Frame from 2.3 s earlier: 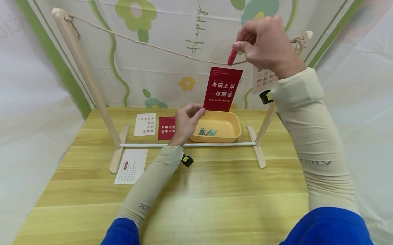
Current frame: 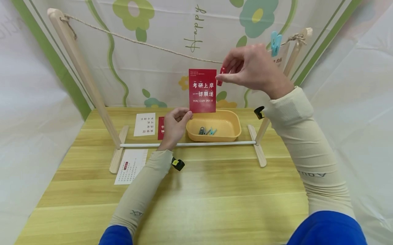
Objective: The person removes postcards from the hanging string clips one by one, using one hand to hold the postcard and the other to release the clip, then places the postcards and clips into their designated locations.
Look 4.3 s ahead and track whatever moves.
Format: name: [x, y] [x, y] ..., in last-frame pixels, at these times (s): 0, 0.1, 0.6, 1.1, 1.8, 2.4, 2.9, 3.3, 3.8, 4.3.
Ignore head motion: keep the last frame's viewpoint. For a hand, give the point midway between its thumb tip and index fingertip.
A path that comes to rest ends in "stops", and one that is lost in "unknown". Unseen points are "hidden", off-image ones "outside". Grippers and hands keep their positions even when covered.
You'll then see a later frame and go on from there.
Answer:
red "You can do it" postcard: [203, 91] [202, 91] [198, 93] [195, 96] [190, 100] [187, 104] [185, 106] [183, 110] [179, 116] [175, 125]
red clothespin: [221, 77] [221, 78] [222, 85] [221, 92] [220, 99] [220, 102] [218, 105] [218, 107] [217, 110] [216, 115]
left hand: [191, 111] [191, 111] [187, 113] [185, 115] [180, 119] [175, 122] [173, 126] [171, 129] [166, 135] [162, 142]
right hand: [223, 73] [222, 75] [222, 83] [222, 91] [220, 98] [219, 102] [218, 104] [218, 106] [216, 110] [215, 115]

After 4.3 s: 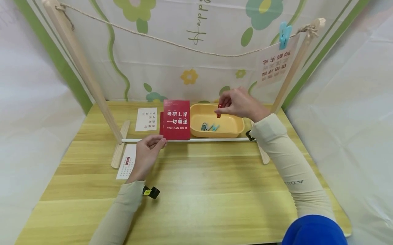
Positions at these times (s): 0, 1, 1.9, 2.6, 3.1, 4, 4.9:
red "You can do it" postcard: [177, 120] [166, 139] [164, 157] [162, 161] stops
red clothespin: [219, 111] [224, 116] [220, 119] [221, 122] [222, 124] [222, 131] [222, 131]
left hand: [164, 139] [153, 159] [151, 175] [147, 181] [143, 180] [148, 164] [154, 150]
right hand: [218, 111] [223, 114] [219, 119] [220, 122] [222, 123] [225, 119] [222, 117]

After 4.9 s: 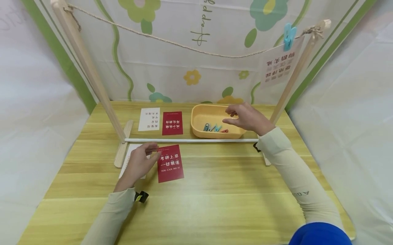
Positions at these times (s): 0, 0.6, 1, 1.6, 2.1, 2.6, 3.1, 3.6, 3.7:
left hand: [157, 150] [164, 140] [178, 135] [187, 129] [196, 124] [204, 118] [213, 116] [220, 111] [221, 109]
right hand: [225, 118] [230, 116] [231, 111] [234, 107] [244, 100] [252, 92] [260, 83] [271, 71] [273, 67]

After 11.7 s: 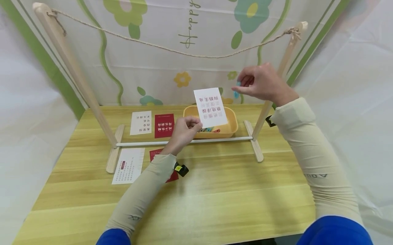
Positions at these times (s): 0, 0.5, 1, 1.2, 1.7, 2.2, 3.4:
white postcard with red text: [211, 108] [208, 113] [206, 123] [205, 125] [201, 132] [199, 141] [193, 160]
light blue clothespin: [237, 91] [233, 98] [231, 104] [230, 105] [227, 108] [223, 110] [216, 119]
left hand: [202, 125] [200, 131] [197, 139] [196, 142] [192, 148] [190, 157] [183, 175]
right hand: [238, 88] [234, 95] [231, 102] [230, 104] [227, 106] [224, 109] [215, 118]

